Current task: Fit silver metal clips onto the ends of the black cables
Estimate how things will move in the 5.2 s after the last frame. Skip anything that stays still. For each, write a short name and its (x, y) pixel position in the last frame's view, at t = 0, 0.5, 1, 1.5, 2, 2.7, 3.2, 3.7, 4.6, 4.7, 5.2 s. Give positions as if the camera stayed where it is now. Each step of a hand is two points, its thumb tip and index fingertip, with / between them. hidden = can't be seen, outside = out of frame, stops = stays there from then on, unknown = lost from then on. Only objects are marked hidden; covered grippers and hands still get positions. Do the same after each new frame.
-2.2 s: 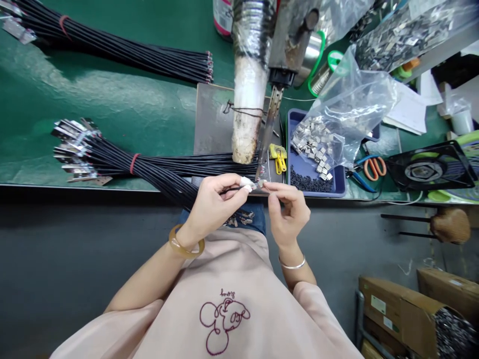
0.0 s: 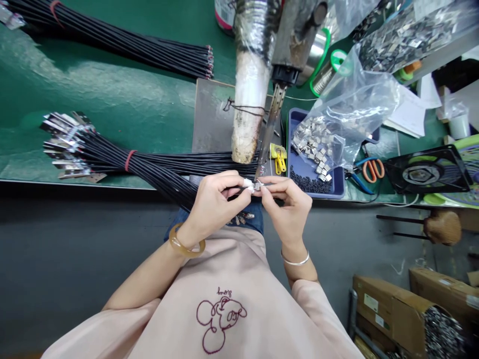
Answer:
black cable: (235, 190) (233, 183) (237, 186) (236, 186) (232, 190) (232, 189) (233, 189) (233, 188) (231, 194) (230, 196) (228, 236)
silver metal clip: (256, 186) (256, 183) (256, 182) (256, 182) (253, 186) (254, 183) (254, 183) (255, 181) (257, 189) (256, 192) (237, 246)
left hand: (250, 188)/(251, 197) (248, 184)/(251, 190) (247, 183)/(250, 192) (247, 183)/(252, 189) (247, 188)/(248, 193) (247, 186)/(247, 192) (247, 186)/(248, 191) (248, 186)/(250, 190) (247, 190)/(249, 195) (248, 189)/(249, 196) (248, 199)/(245, 209)
right hand: (263, 190)/(262, 193) (262, 190)/(261, 196) (261, 191)/(260, 196) (261, 190)/(260, 195) (259, 194)/(258, 199) (259, 188)/(257, 193) (259, 187)/(257, 192) (259, 186)/(258, 191) (259, 196)/(260, 200) (256, 199)/(257, 204) (258, 188)/(263, 191)

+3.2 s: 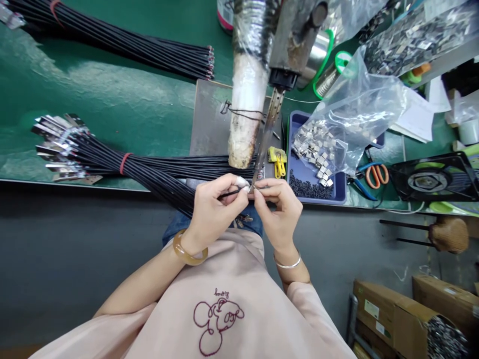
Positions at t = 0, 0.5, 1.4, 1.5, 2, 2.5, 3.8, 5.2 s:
black cable: (229, 193) (229, 193) (227, 199) (226, 201) (223, 242) (223, 242) (223, 242) hidden
silver metal clip: (251, 188) (252, 186) (254, 195) (253, 198) (232, 253) (232, 253) (232, 253) hidden
thin solder wire: hidden hidden hidden hidden hidden (280, 179) (301, 135) (267, 175)
left hand: (244, 190)/(246, 196) (245, 190)/(247, 195) (244, 195)/(246, 200) (245, 195)/(246, 201) (244, 204)/(242, 215) (246, 203)/(248, 205) (245, 199)/(237, 214) (247, 201)/(244, 206)
right hand: (257, 192)/(254, 197) (256, 191)/(255, 196) (256, 201)/(256, 206) (253, 205)/(253, 210) (256, 193)/(261, 196) (268, 212)/(264, 215) (308, 183)/(308, 184) (256, 196)/(256, 205)

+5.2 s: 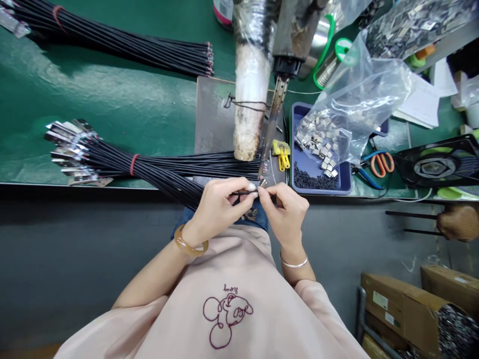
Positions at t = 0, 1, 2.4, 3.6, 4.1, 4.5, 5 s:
black cable: (240, 193) (236, 190) (230, 194) (237, 193) (237, 193) (234, 192) (236, 190)
silver metal clip: hidden hidden (321, 182) (259, 185) (256, 189) (253, 193) (257, 188)
thin solder wire: (272, 168) (271, 167) (314, 129) hidden hidden (268, 174) (265, 171)
left hand: (254, 193)/(251, 199) (252, 185)/(251, 193) (244, 191)/(248, 192) (252, 192)/(255, 196) stops
right hand: (262, 188)/(263, 198) (266, 191)/(264, 194) (331, 173)/(337, 168) (265, 190)/(261, 191) (262, 194)/(257, 193) (274, 190)/(271, 188) (271, 196)/(271, 194)

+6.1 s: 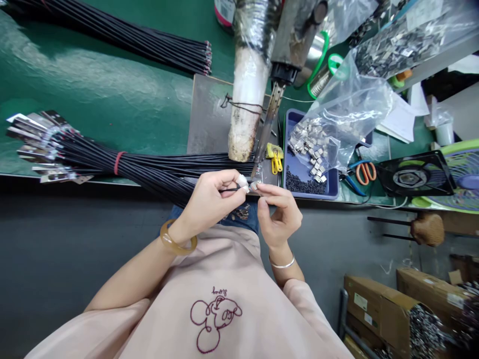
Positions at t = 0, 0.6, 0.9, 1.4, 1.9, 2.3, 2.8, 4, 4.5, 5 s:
thin solder wire: (262, 173) (273, 168) (272, 164) (267, 167) (270, 166) hidden hidden hidden hidden hidden
right hand: (259, 201)/(261, 201) (256, 195)/(254, 200) (256, 194)/(253, 198) (257, 195)/(255, 200) (258, 190)/(255, 196) (258, 191)/(257, 198) (259, 194)/(257, 198) (260, 193)/(259, 196) (256, 192)/(254, 196) (256, 189)/(254, 194)

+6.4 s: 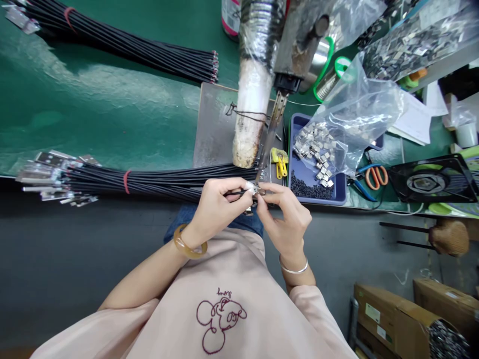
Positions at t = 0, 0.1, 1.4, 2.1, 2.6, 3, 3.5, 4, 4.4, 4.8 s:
bundle of black cables with red band: (127, 182) (127, 185) (129, 192) stops
left hand: (250, 193)/(254, 199) (251, 193)/(255, 199) (247, 201)/(246, 207) (254, 199)/(254, 204) (252, 197)/(246, 201) (252, 198)/(245, 203) (251, 197)/(248, 203) (253, 195)/(255, 202) (251, 193)/(253, 203) (253, 190)/(254, 198)
right hand: (261, 199)/(258, 205) (262, 200)/(260, 205) (255, 200)/(252, 202) (300, 181)/(301, 183) (265, 191)/(261, 193) (264, 191)/(259, 197) (261, 193)/(263, 204) (272, 197)/(270, 196) (265, 195)/(263, 197) (265, 193)/(266, 196)

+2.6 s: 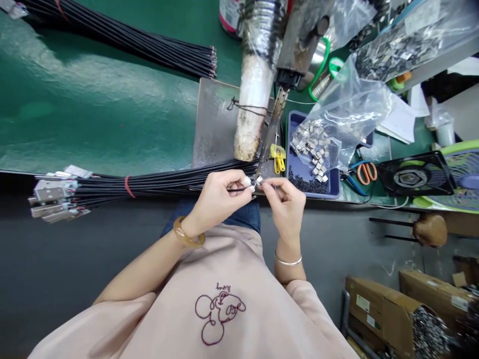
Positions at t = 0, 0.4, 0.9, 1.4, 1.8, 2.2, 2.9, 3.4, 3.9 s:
right hand: (264, 184)/(261, 187) (264, 185)/(259, 191) (261, 187)/(262, 198) (271, 190)/(270, 189) (265, 188)/(263, 189) (265, 186)/(266, 189) (264, 184)/(265, 186) (263, 184)/(263, 188) (267, 190)/(263, 191)

